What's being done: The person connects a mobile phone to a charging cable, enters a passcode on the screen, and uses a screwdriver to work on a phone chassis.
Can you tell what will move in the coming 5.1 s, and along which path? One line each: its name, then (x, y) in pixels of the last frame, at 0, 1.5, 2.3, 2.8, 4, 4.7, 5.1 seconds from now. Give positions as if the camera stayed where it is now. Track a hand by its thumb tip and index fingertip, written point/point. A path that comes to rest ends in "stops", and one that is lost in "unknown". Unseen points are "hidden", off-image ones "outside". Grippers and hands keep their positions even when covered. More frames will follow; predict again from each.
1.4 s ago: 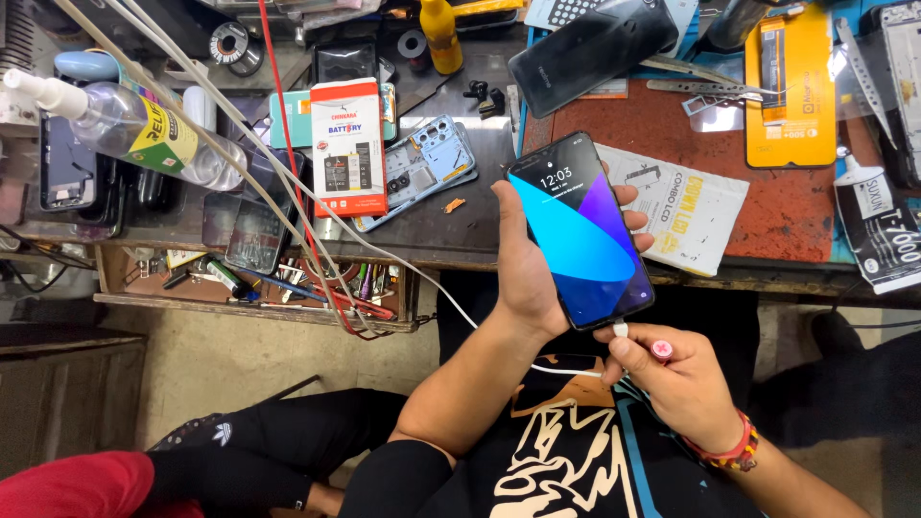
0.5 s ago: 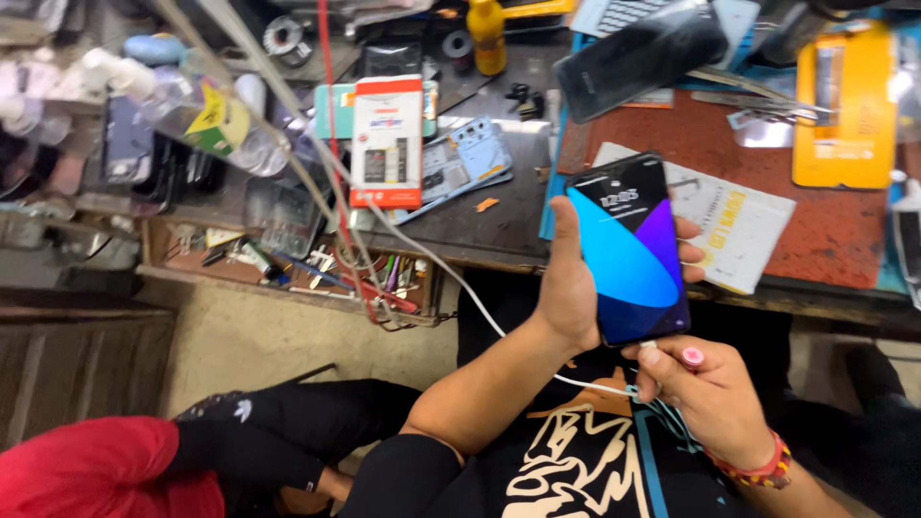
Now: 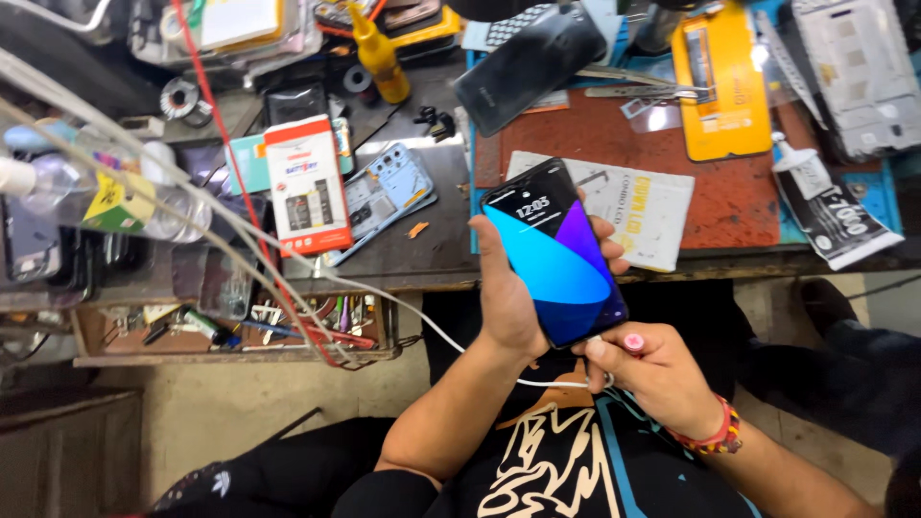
smartphone with back cover removed: (554, 253) (567, 248) (575, 266) (578, 272) (573, 266) stops
white charging cable: (403, 304) (391, 302) (387, 312) (378, 318) (371, 321) stops
red screwdriver with pink cap: (633, 342) (633, 329) (669, 381) (695, 346) (678, 424) (667, 414) (651, 410)
left hand: (464, 220)/(578, 197) (474, 208)/(589, 187) (488, 222)/(607, 233) (495, 227)/(609, 235) (489, 223)/(602, 228) (484, 224)/(594, 225) (484, 224)/(593, 224)
right hand: (598, 345)/(579, 350) (595, 338)/(591, 365) (621, 373)/(622, 332) (634, 351)/(666, 247) (615, 425)/(612, 370) (601, 407)/(610, 363) (586, 408)/(598, 365)

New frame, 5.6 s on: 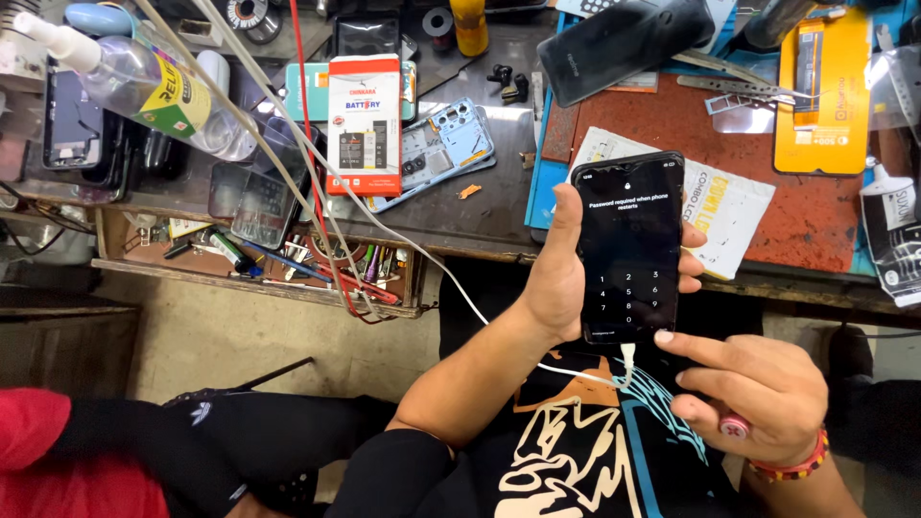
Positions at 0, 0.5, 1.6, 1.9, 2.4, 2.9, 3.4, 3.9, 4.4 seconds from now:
smartphone with back cover removed: (629, 248) (631, 252) (630, 247) (622, 242) (610, 228) (643, 174) (689, 198) (672, 199) (661, 192)
white charging cable: (435, 263) (439, 266) (443, 269) (449, 267) (459, 258) (407, 200) stops
red screwdriver with pink cap: (734, 426) (763, 439) (662, 379) (663, 362) (672, 350) (672, 343) (754, 321) (746, 302) (839, 270)
white combo LCD packet: (705, 209) (705, 209) (705, 209) (705, 209) (705, 209) (705, 209) (705, 209) (753, 234) (702, 222)
left hand: (551, 187)/(668, 211) (553, 193)/(673, 220) (550, 198)/(674, 216) (537, 201)/(669, 214) (522, 195)/(644, 188) (607, 159)/(661, 153) (722, 263)/(728, 156) (705, 268)/(710, 163) (661, 285)/(685, 199)
right hand: (665, 397)/(688, 379) (700, 405)/(709, 385) (619, 351)/(637, 350) (632, 335)/(641, 343) (637, 325)/(641, 335) (643, 340)/(651, 318) (713, 304)/(735, 289) (717, 289)/(731, 272) (792, 273)/(791, 253)

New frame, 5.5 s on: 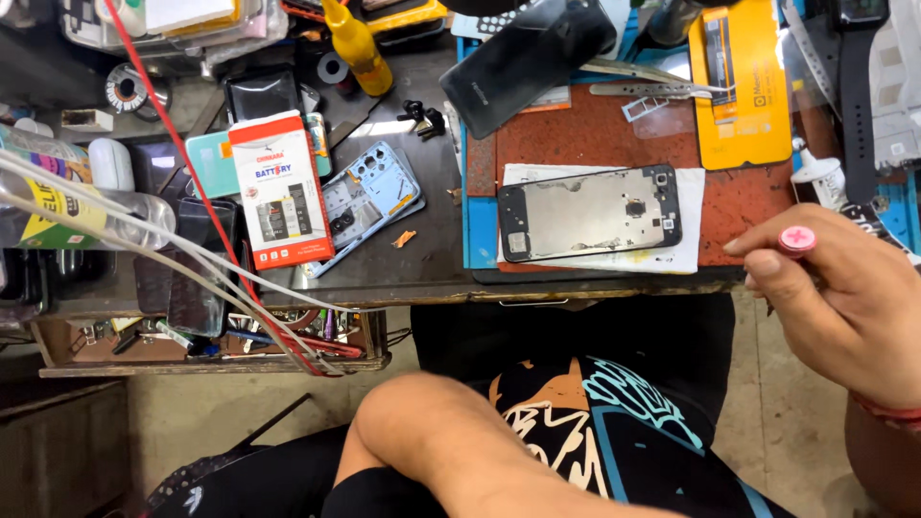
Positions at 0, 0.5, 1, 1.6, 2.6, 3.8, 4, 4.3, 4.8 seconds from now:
red screwdriver with pink cap: (792, 245) (823, 278) (818, 233) (689, 160) (637, 170) (658, 167) (671, 167) (673, 163) (667, 158)
left hand: (659, 460)/(673, 364) (673, 482)/(682, 386) (682, 480)/(688, 388) (657, 341)/(647, 243) (642, 331)/(631, 229) (615, 250)/(606, 199) (630, 297)/(632, 225) (627, 303)/(625, 228) (626, 305)/(628, 228)
right hand: (755, 250)/(743, 245) (799, 269)/(775, 265) (775, 238)/(773, 217) (665, 159)/(683, 147) (642, 175)/(645, 142) (673, 171)/(670, 161) (689, 172)/(703, 159) (699, 167)/(711, 156) (688, 168)/(653, 157)

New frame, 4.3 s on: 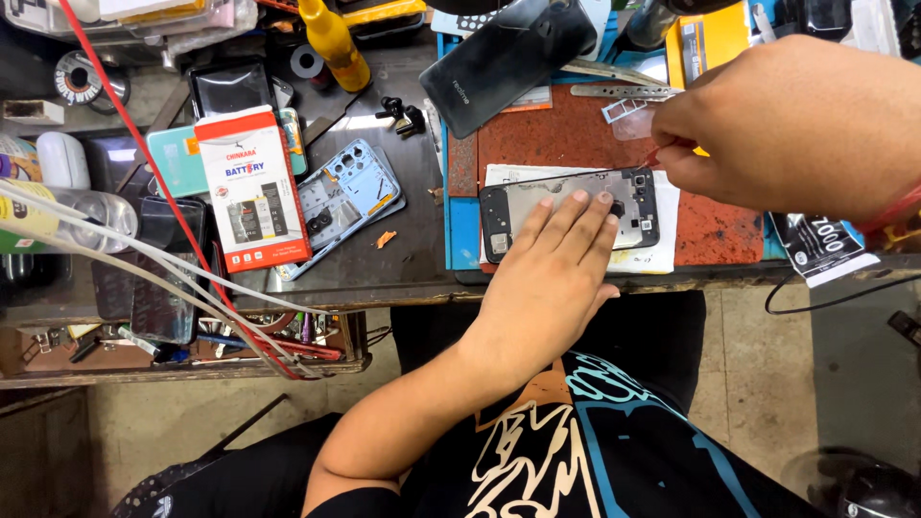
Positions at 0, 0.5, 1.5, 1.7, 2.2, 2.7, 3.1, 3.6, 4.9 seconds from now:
smartphone with back cover removed: (570, 213) (571, 212) (573, 205) (595, 205) (595, 205) (595, 205) (595, 205) (595, 205) (580, 200)
red screwdriver with pink cap: (655, 154) (649, 148) (663, 128) (660, 110) (663, 117) (693, 114) (743, 137) (776, 170) (742, 161)
left hand: (612, 295)/(608, 219) (611, 297)/(611, 219) (613, 296)/(615, 214) (608, 236)/(604, 179) (576, 145)/(580, 143) (552, 143)/(568, 131) (597, 157)/(607, 133) (647, 165)/(667, 136) (585, 255)/(591, 227)
right hand: (680, 157)/(691, 146) (670, 158)/(635, 148) (698, 127)/(681, 114) (668, 130)/(652, 115) (667, 137)/(667, 105) (707, 129)/(705, 92) (764, 151)/(761, 114) (768, 185)/(785, 158) (727, 171)/(739, 141)

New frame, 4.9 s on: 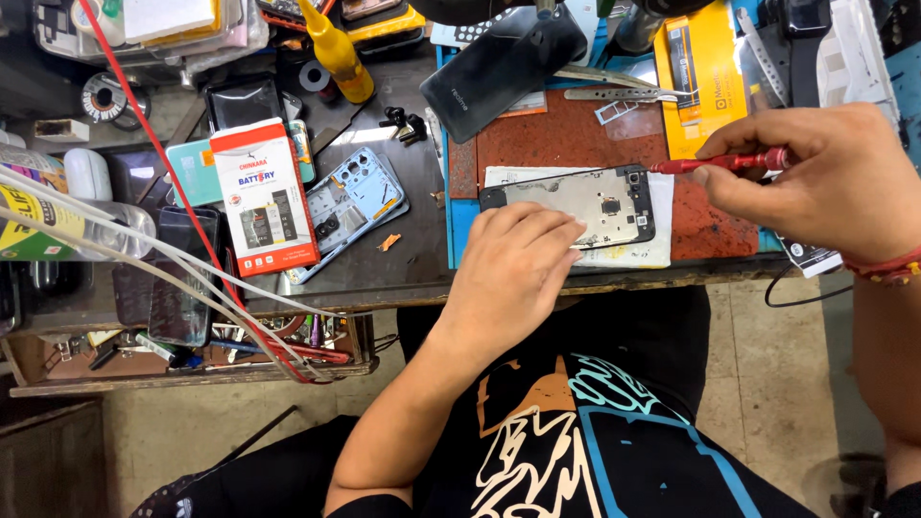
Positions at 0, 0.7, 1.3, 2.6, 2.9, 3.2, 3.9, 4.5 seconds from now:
red screwdriver with pink cap: (719, 164) (745, 157) (776, 238) (655, 95) (660, 91) (658, 88) (650, 84) (648, 82)
glossy black smartphone: (184, 279) (184, 279) (184, 279) (184, 279) (168, 257) (165, 259) (129, 279) (92, 288)
left hand: (574, 256)/(579, 229) (659, 256)/(616, 163) (485, 291)/(459, 245) (146, 354)/(93, 348) (197, 310)/(113, 296) (193, 312)/(112, 291) (85, 350)/(114, 322) (41, 368)/(103, 309)
right hand: (706, 174)/(716, 146) (732, 171)/(739, 143) (761, 200)/(734, 200) (642, 105)/(635, 92) (647, 99)/(640, 89) (644, 98)/(642, 85) (641, 93)/(634, 85) (637, 90)/(629, 79)

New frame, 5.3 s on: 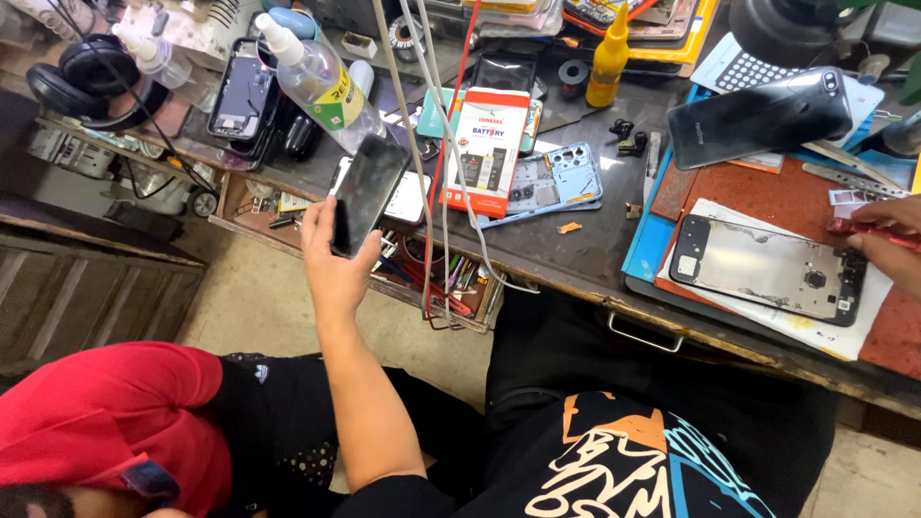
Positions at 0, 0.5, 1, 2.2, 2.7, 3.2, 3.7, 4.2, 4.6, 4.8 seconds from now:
red screwdriver with pink cap: (872, 230) (863, 232) (896, 244) stops
glossy black smartphone: (367, 194) (378, 191) (383, 189) (418, 179) stops
left hand: (377, 238)/(335, 199) (393, 234)/(337, 189) (400, 236)/(352, 196) (404, 239)/(343, 201) (475, 288)/(451, 256) (482, 276)/(467, 246) (508, 284)/(493, 253) (583, 306)/(592, 282) (585, 311)/(599, 294) (564, 311)/(577, 294)
right hand: (853, 232)/(862, 225) (854, 237)/(855, 220) (575, 186)/(577, 165) (832, 279)/(843, 252) outside outside outside outside outside outside

